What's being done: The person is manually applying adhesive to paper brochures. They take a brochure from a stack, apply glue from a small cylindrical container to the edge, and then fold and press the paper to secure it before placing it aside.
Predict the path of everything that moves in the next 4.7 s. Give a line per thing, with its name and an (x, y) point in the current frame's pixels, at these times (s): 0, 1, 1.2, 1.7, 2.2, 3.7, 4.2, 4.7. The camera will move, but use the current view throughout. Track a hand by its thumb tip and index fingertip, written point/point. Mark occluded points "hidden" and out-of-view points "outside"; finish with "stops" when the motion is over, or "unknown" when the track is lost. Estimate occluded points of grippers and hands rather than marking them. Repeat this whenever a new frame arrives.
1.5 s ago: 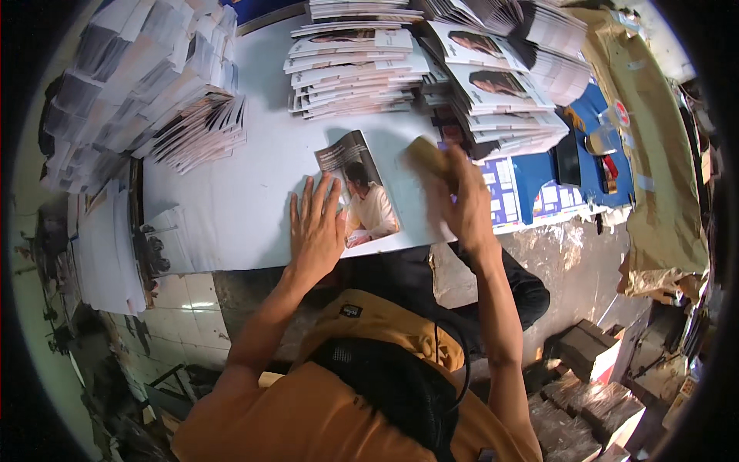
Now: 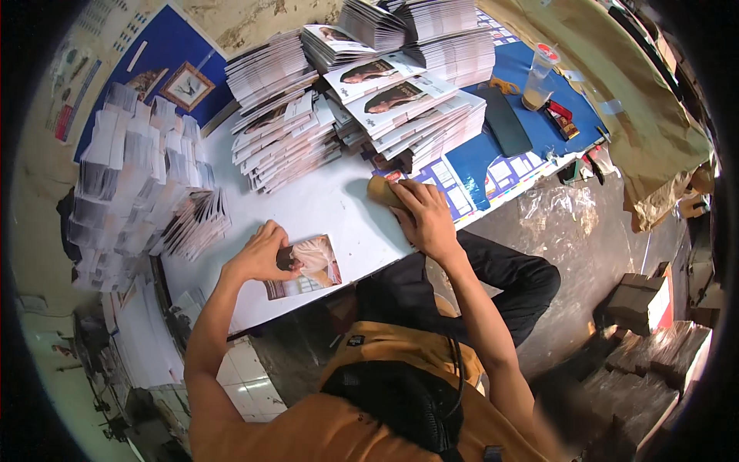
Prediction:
folded printed brochure: (188, 318) (188, 318) (197, 322) (345, 249) (290, 263) (317, 223) (304, 229) (301, 230)
left hand: (292, 267)/(282, 240) (210, 268)/(193, 265) (220, 316)/(193, 308) (380, 293)/(357, 243) (293, 263)/(312, 212) (353, 249)/(340, 214) (303, 252)/(290, 227) (305, 253)/(290, 226)
right hand: (397, 208)/(393, 179) (405, 205)/(414, 173) (405, 205)/(411, 175) (370, 251)/(376, 219) (338, 263)/(350, 239) (362, 202)/(356, 200) (326, 239)/(316, 205) (319, 242)/(311, 209)

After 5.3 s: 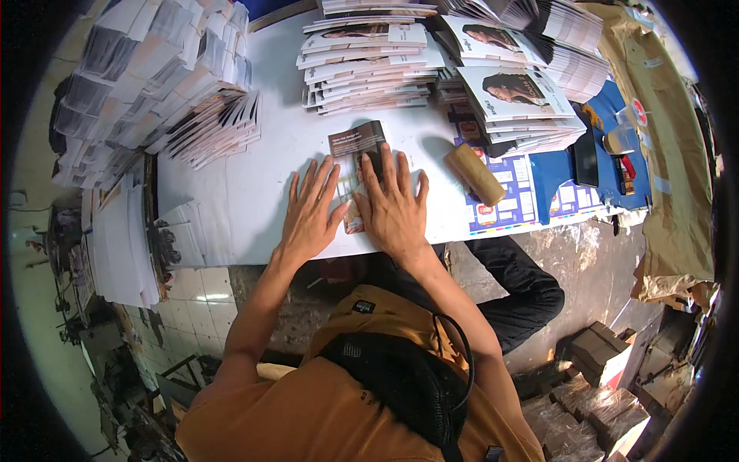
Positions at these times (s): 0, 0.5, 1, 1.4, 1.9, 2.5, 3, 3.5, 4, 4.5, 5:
brown cylindrical tube: (476, 174) (467, 166) (377, 113) (375, 148) (392, 208) (454, 159) (457, 170) (455, 153) (465, 153) (477, 152) (458, 153)
folded printed brochure: (360, 176) (367, 177) (368, 179) (364, 178) (364, 172) (340, 199) hidden hidden hidden hidden hidden
left hand: (343, 200)/(334, 163) (343, 203)/(340, 167) (343, 205)/(340, 167) (338, 201)/(337, 166) (346, 196)/(342, 159) (326, 200)/(325, 174) (549, 247)/(579, 232) (321, 217)/(318, 193) (299, 194)/(296, 198) (305, 188)/(299, 179) (211, 316)/(221, 310)
right hand: (358, 192)/(367, 154) (464, 183)/(480, 146) (395, 127)/(373, 99) (390, 175)/(375, 150) (407, 212)/(388, 194) (446, 170)/(459, 145) (452, 174)/(481, 142) (448, 162)/(469, 140) (455, 161)/(481, 139) (462, 155)/(487, 135) (451, 161)/(469, 138)

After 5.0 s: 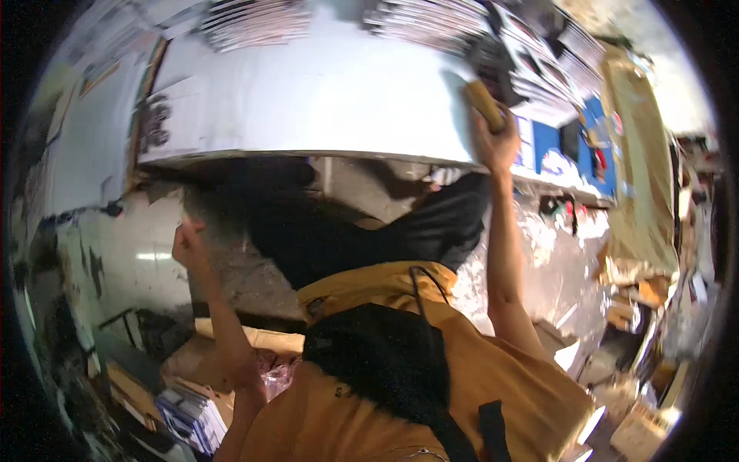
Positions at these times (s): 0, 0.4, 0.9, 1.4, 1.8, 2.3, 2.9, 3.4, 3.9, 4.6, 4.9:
brown cylindrical tube: (486, 106) (509, 105) (507, 107) (504, 99) stops
folded printed brochure: (171, 117) (171, 117) (184, 112) (257, 107) (350, 130) (322, 184) (336, 178) (400, 124) (405, 118) (390, 97) (384, 98)
left hand: (184, 215)/(196, 212) (194, 120)/(158, 101) (198, 140)/(193, 127) (277, 133)/(277, 127) (386, 180)/(363, 166) (287, 195)/(332, 164) (325, 189)/(341, 154) (350, 153)/(388, 82) (418, 139)/(406, 95) (364, 105)/(353, 78) (361, 113)/(356, 87)
right hand: (478, 112)/(496, 100) (499, 109)/(519, 113) (511, 115)/(534, 114) (430, 139)/(435, 124) (392, 182)/(380, 153) (348, 254)/(337, 220) (351, 219)/(350, 200) (441, 91)/(430, 79) (454, 104)/(454, 114) (408, 113)/(421, 81) (390, 116)/(396, 82)

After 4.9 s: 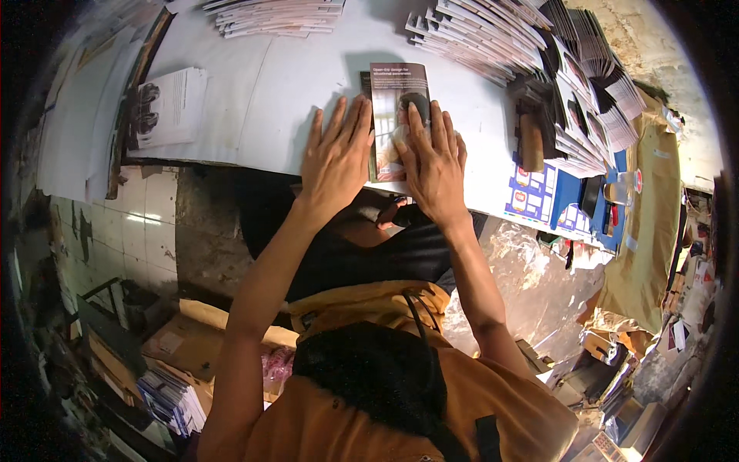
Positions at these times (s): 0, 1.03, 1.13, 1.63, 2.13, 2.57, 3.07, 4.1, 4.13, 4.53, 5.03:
right hand: (402, 144)/(414, 105) (394, 147)/(404, 109) (394, 147)/(404, 109) (393, 146)/(402, 110) (392, 146)/(401, 109) (392, 145)/(401, 110) (393, 146)/(402, 111) (392, 146)/(401, 111) (392, 146)/(401, 111) (392, 146)/(401, 111) (466, 128)/(494, 101)

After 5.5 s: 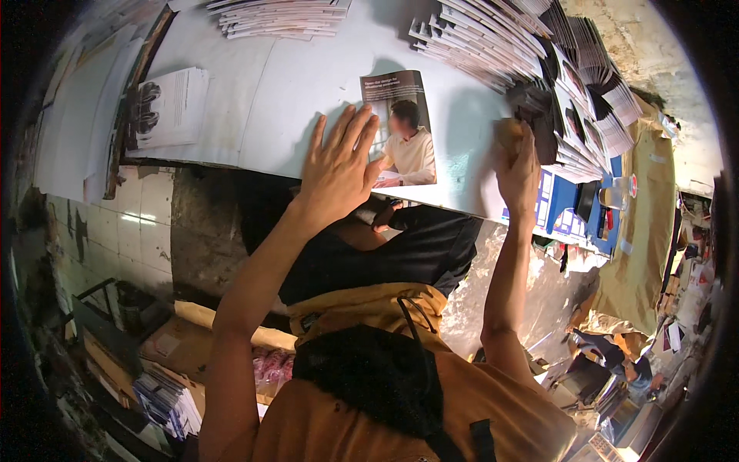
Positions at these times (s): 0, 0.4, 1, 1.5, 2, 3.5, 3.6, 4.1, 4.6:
brown cylindrical tube: (509, 141) (433, 88) (450, 170) (502, 147) (477, 152) (531, 146) stops
folded printed brochure: (393, 127) (390, 126) (387, 123) (566, 52) hidden hidden hidden hidden hidden
folded printed brochure: (169, 109) (169, 109) (169, 109) (169, 109) (169, 109) (420, 157) (408, 162) (307, 205) (326, 212)
right hand: (506, 144)/(527, 119) (440, 98)/(431, 69) (450, 185)/(450, 148) (489, 152)/(504, 134) (461, 160)/(485, 136) (447, 172)/(448, 156) (431, 173)/(426, 156) (346, 228)/(336, 205) (336, 259)/(339, 228)

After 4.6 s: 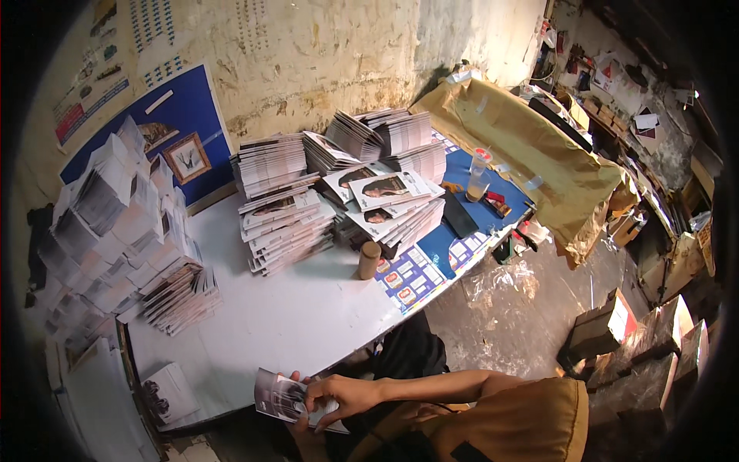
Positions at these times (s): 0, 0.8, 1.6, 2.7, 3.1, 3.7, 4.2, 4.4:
folded printed brochure: (296, 402) (308, 351) (305, 322) (289, 331) stops
left hand: (295, 410)/(275, 372) (318, 397)/(310, 343) (334, 333)/(316, 315) (283, 342)/(265, 321) stops
right hand: (322, 423)/(310, 406) (331, 313)/(329, 311) (345, 281)/(338, 288) (311, 337)/(298, 309) (309, 350)/(293, 326) stops

